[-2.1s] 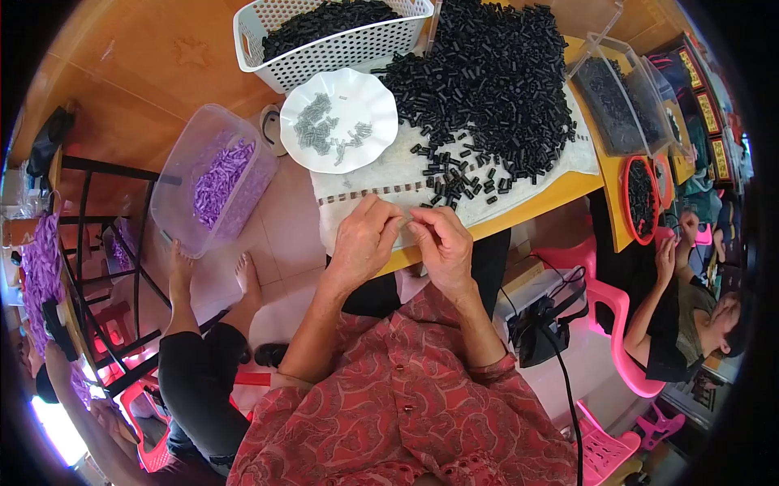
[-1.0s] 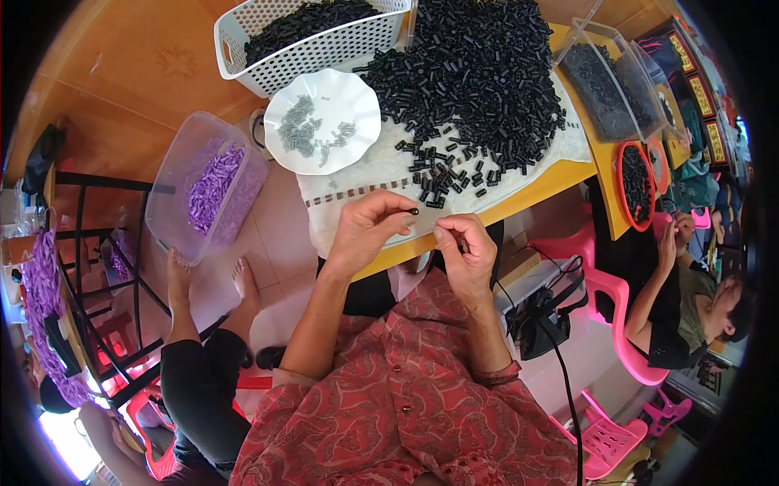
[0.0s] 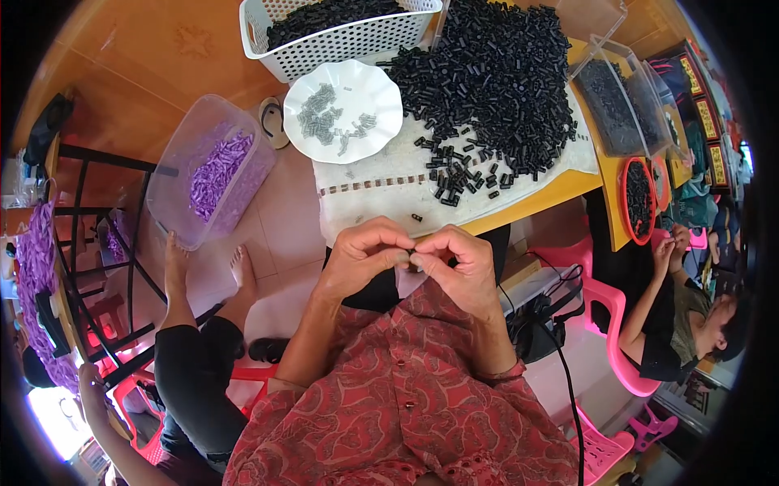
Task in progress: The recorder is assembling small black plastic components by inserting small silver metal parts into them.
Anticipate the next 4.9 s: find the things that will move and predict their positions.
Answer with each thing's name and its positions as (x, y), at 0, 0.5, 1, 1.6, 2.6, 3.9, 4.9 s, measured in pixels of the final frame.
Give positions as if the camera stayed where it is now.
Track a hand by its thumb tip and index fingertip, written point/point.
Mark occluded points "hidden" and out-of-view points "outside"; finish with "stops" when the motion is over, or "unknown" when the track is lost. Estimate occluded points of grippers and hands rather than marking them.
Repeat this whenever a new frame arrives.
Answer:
small black plastic shell: (410, 252) (400, 251) (395, 237) (394, 235) (398, 241) (399, 255) (398, 254)
small black plastic clip piece: (416, 217) (416, 217) (416, 217) (411, 232) (400, 243) (400, 256) (397, 256)
left hand: (402, 251)/(407, 241) (394, 256)/(402, 245) (387, 243)/(391, 229) (383, 240)/(390, 224) (386, 242)/(391, 232) (394, 254)/(400, 246) (389, 250)/(395, 224)
right hand: (421, 256)/(424, 251) (428, 249)/(431, 247) (425, 224)/(427, 215) (419, 242)/(420, 235) (409, 251)/(412, 241) (407, 262)/(413, 255) (401, 271)/(395, 239)

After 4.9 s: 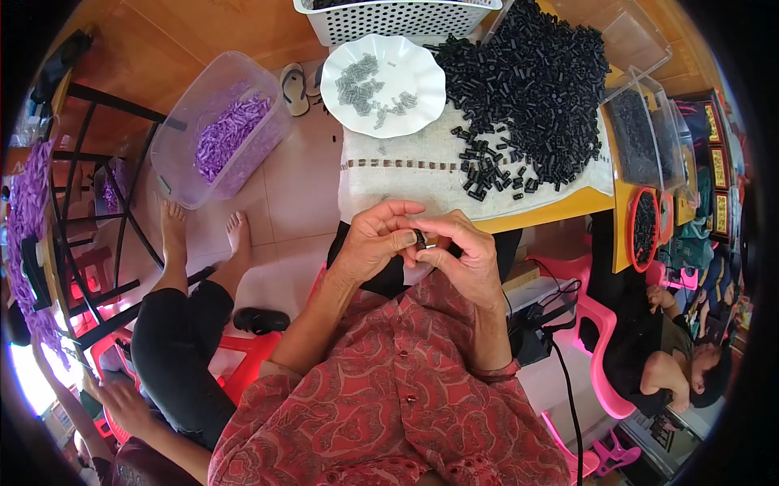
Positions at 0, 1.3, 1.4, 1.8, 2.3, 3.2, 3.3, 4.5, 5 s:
small black plastic shell: (420, 239) (427, 232) (425, 231) (406, 175) hidden hidden hidden hidden hidden
small black plastic clip piece: (422, 241) (428, 233) (426, 232) (407, 177) hidden hidden hidden hidden hidden
small black plastic shell: hidden hidden hidden hidden hidden (471, 195) (471, 195) (400, 200) (400, 200)
left hand: (411, 234)/(420, 208) (418, 241)/(429, 211) (416, 230)/(425, 205) (396, 172)/(401, 163) outside (416, 202)/(421, 192) (416, 204)/(421, 194) (390, 197)/(398, 186) unknown
right hand: (422, 257)/(422, 223) (425, 242)/(435, 218) (423, 243)/(430, 216) (434, 234)/(442, 207) (451, 240)/(456, 229) (473, 203)/(480, 192) (474, 202)/(480, 193) (420, 146)/(417, 134) (421, 146)/(421, 140)

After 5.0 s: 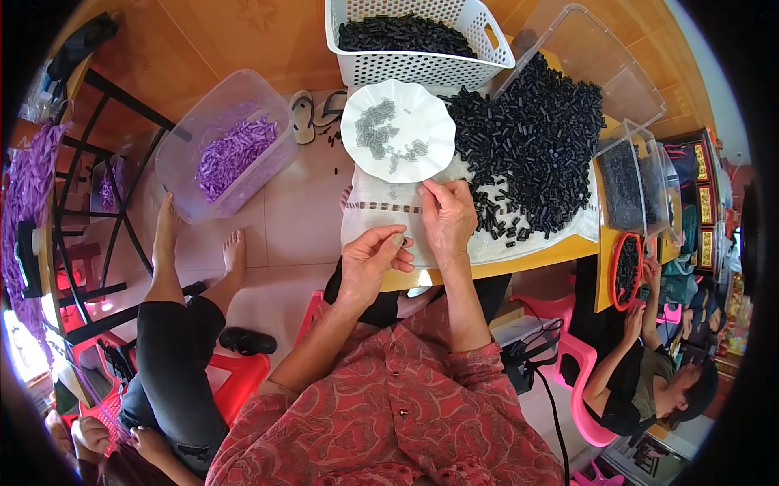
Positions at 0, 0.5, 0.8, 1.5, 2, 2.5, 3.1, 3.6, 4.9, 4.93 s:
small black plastic shell: (403, 242) (403, 241) (403, 241) (394, 235) (398, 242) (403, 249) (409, 254) stops
tiny silver metal spring: hidden hidden hidden (420, 229) (402, 248) hidden hidden hidden hidden hidden
right hand: (427, 192)/(427, 187) (423, 197)/(427, 191) (421, 199)/(424, 193) (427, 231)/(429, 230) (411, 252)/(412, 250) (410, 259)/(415, 260) (437, 270)/(437, 267) (507, 244)/(510, 237) (471, 257)/(470, 249) (465, 259)/(464, 249)

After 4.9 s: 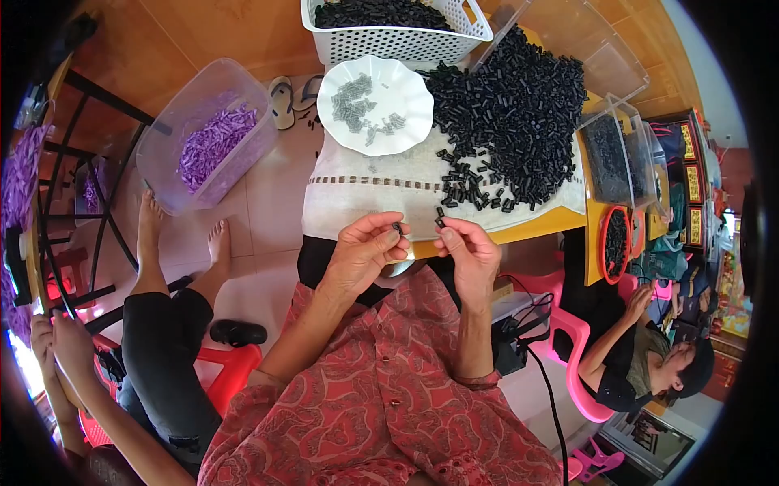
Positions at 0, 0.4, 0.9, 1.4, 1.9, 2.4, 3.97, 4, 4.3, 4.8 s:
small black plastic piece: (439, 224) (423, 230) (465, 215) stops
small black plastic clip piece: hidden hidden hidden hidden hidden (458, 198) (406, 231) stops
right hand: (450, 231)/(449, 221) (429, 239)/(430, 228) (470, 220)/(472, 212) (481, 199)/(481, 191) (476, 201)/(476, 192) (465, 207)/(462, 196) (416, 238)/(414, 227) (415, 238)/(414, 227) unknown

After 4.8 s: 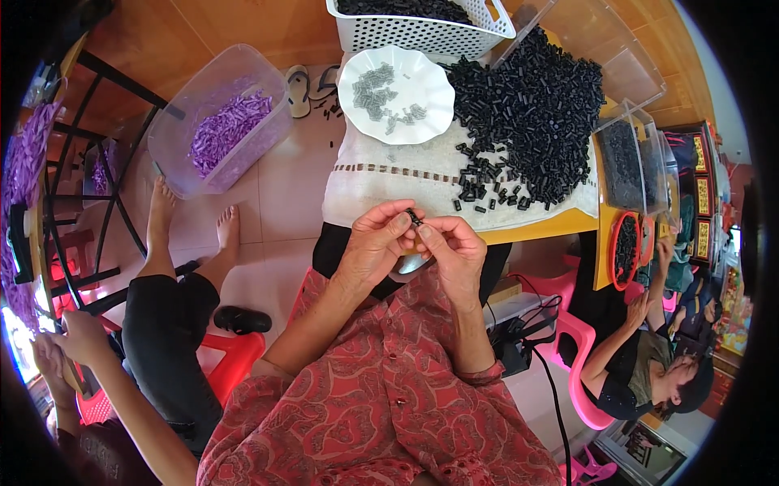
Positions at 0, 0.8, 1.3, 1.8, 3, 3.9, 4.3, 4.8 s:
small black plastic shell: (411, 215) (411, 216) (408, 214) (411, 217) (414, 225) (423, 226) (426, 229) (429, 227)
left hand: (401, 218)/(409, 202) (400, 217)/(409, 203) (395, 213)/(407, 202) (398, 217)/(409, 203) (401, 225)/(412, 208) (415, 244)/(424, 205) (419, 248)/(423, 214) (426, 245)/(430, 209)

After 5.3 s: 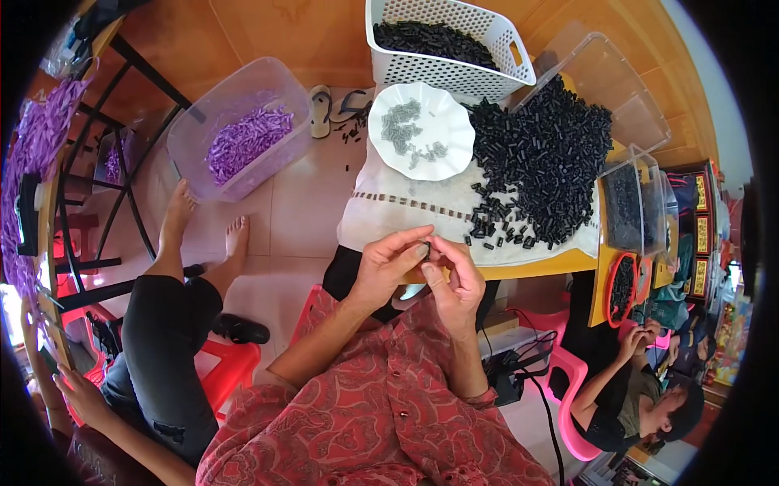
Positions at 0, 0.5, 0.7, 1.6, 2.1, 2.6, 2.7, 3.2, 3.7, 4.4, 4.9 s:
small black plastic shell: (427, 248) (405, 230) (390, 223) hidden hidden hidden hidden hidden hidden hidden hidden
small black plastic clip piece: (428, 249) (406, 232) (391, 225) hidden hidden hidden hidden hidden hidden hidden hidden
small black plastic shell: (467, 239) (467, 239) (467, 239) (467, 239) (467, 239) (467, 239) (467, 239) (448, 244) (421, 240) stops
small black plastic clip piece: hidden hidden hidden hidden hidden (507, 225) (504, 229) (471, 238) hidden hidden (449, 237)
tiny silver metal spring: hidden hidden hidden hidden hidden hidden hidden hidden hidden (437, 226) (426, 251)
left hand: (422, 250)/(430, 229) (397, 231)/(406, 217) (385, 222)/(393, 209) (427, 85)/(419, 76) (414, 213)/(416, 203) (453, 248)/(453, 238) (459, 249)/(460, 236) (446, 253)/(449, 239) (415, 248)/(420, 228) (416, 254)/(420, 236) (407, 246)/(414, 231)
right hand: (427, 266)/(436, 241) (420, 242)/(427, 221) (427, 236)/(429, 220) (478, 245)/(482, 238) (496, 222)/(498, 212) (504, 231)/(510, 227) (500, 236)/(506, 231) (472, 245)/(476, 235) (445, 226)/(448, 215) (444, 231)/(448, 229) (435, 256)/(436, 255)

